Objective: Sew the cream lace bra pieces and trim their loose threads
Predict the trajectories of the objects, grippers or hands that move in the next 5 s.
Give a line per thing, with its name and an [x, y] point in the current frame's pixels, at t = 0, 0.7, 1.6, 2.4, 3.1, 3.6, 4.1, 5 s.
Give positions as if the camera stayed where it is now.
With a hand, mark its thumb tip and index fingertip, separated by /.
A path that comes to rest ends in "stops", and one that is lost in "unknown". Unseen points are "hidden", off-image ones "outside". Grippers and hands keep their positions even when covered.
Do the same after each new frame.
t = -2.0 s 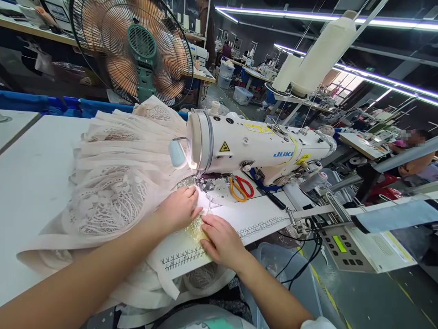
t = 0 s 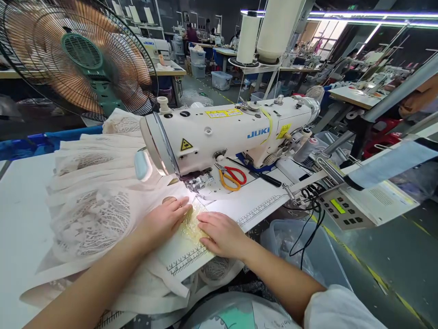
cream lace bra: [106, 236] [105, 229] [108, 239] [123, 261] [135, 259] [137, 260] [140, 253] [142, 252]
left hand: [183, 213]/[191, 210] [179, 199]/[184, 197] [71, 258]/[99, 237] [140, 205]/[146, 207] [177, 206]/[182, 198] [182, 209]/[184, 198] [185, 203]/[185, 196] [188, 209]/[187, 199]
right hand: [200, 240]/[196, 230] [199, 240]/[197, 231] [178, 290]/[175, 285] [191, 216]/[189, 217] [173, 225]/[169, 216] [191, 229]/[189, 221] [191, 226]/[188, 215] [191, 228]/[188, 221]

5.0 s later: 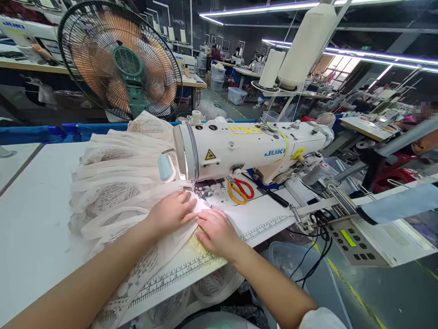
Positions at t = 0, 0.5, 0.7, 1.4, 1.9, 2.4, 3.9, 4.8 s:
cream lace bra: [147, 251] [148, 252] [149, 251] [148, 251] [148, 249] [149, 243] [145, 226] [135, 225]
left hand: [196, 214]/[195, 204] [198, 214]/[196, 201] [198, 214]/[196, 200] [197, 216]/[196, 201] [197, 214]/[197, 201] [195, 210]/[194, 198] [184, 202]/[194, 202] [166, 229]/[162, 235]
right hand: [196, 234]/[194, 226] [197, 232]/[194, 226] [197, 232]/[195, 224] [196, 232]/[195, 225] [197, 230]/[196, 224] [198, 229]/[196, 220] [197, 229]/[196, 217] [205, 254]/[196, 242]

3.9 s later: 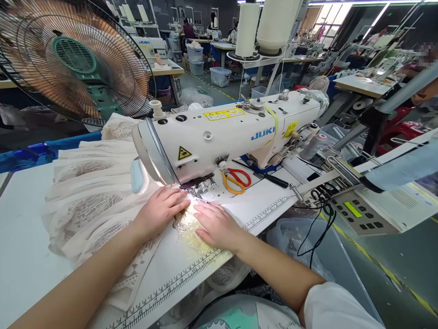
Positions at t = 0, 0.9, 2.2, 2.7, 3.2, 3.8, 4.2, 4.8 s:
cream lace bra: [127, 249] [112, 252] [34, 311] [34, 311] hidden hidden hidden hidden
cream lace bra: hidden hidden outside [145, 277] [122, 280] [128, 257] [119, 262] [121, 253]
left hand: [177, 206]/[189, 203] [160, 240]/[159, 245] outside/[217, 323] [80, 285]/[102, 264] [166, 220]/[178, 213] [171, 208]/[178, 205] [187, 221]/[187, 205] [191, 211]/[186, 203]
right hand: [195, 231]/[192, 218] [204, 258]/[194, 246] [256, 326]/[250, 322] [208, 229]/[202, 228] [177, 223]/[177, 222] [179, 231]/[171, 224] [186, 226]/[174, 213] [200, 239]/[191, 229]

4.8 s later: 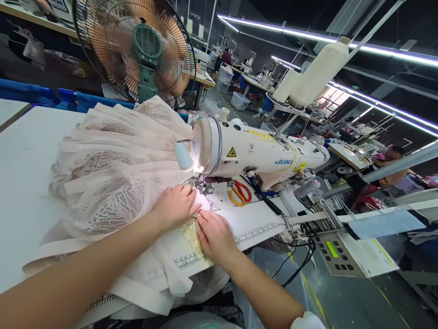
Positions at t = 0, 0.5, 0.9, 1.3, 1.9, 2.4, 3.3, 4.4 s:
cream lace bra: [123, 219] [121, 222] [120, 221] [120, 213] [128, 211] [135, 207] [137, 197] [125, 253]
left hand: [198, 204]/[192, 196] [197, 205]/[193, 195] [197, 204]/[194, 196] [192, 198]/[193, 190] [188, 212]/[188, 212] [191, 213]/[194, 206] [191, 199]/[188, 191] [106, 197]/[113, 188]
right hand: [200, 232]/[194, 220] [198, 236]/[192, 224] [197, 237]/[191, 224] [192, 231]/[189, 216] [200, 226]/[196, 225] [200, 225]/[197, 226] [200, 224]/[199, 228] [220, 245]/[213, 249]

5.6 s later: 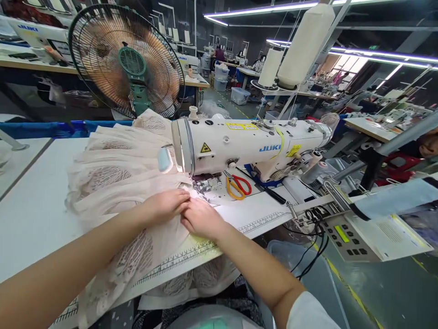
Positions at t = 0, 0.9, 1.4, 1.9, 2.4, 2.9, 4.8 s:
cream lace bra: [140, 251] [144, 245] [144, 244] [145, 239] [140, 236] [128, 232] [123, 197]
left hand: [186, 200]/[187, 198] [189, 202]/[192, 196] [189, 201]/[193, 196] [190, 198]/[191, 192] [190, 201]/[188, 202] [179, 207]/[192, 203] [131, 227]/[130, 211]
right hand: [179, 222]/[178, 211] [195, 220]/[192, 218] [195, 220]/[192, 216] [196, 218]/[193, 212] [195, 217]/[191, 208] [199, 214]/[195, 211] [221, 258]/[215, 253]

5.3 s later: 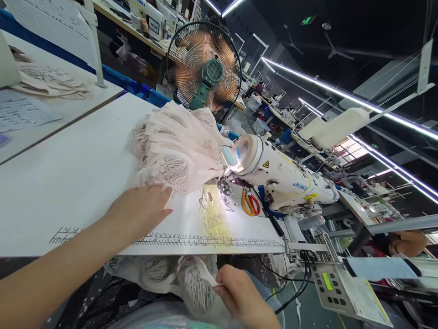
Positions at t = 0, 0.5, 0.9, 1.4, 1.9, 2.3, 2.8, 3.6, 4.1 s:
cream lace bra: [198, 285] [209, 248] [165, 184] [156, 180] [163, 176] [165, 177] [165, 175] [170, 170] [172, 174]
left hand: [168, 210]/[170, 196] [204, 227]/[205, 220] [154, 167]/[146, 156] [215, 201]/[216, 197] [219, 195]/[218, 192] [221, 194]/[217, 191] [220, 194]/[217, 192] [213, 192]/[217, 196] [212, 198]/[215, 199]
right hand: [218, 289]/[218, 292] [246, 239]/[245, 233] [216, 197]/[212, 199] [212, 200]/[210, 197] [220, 214]/[217, 208] [220, 220]/[216, 213] stops

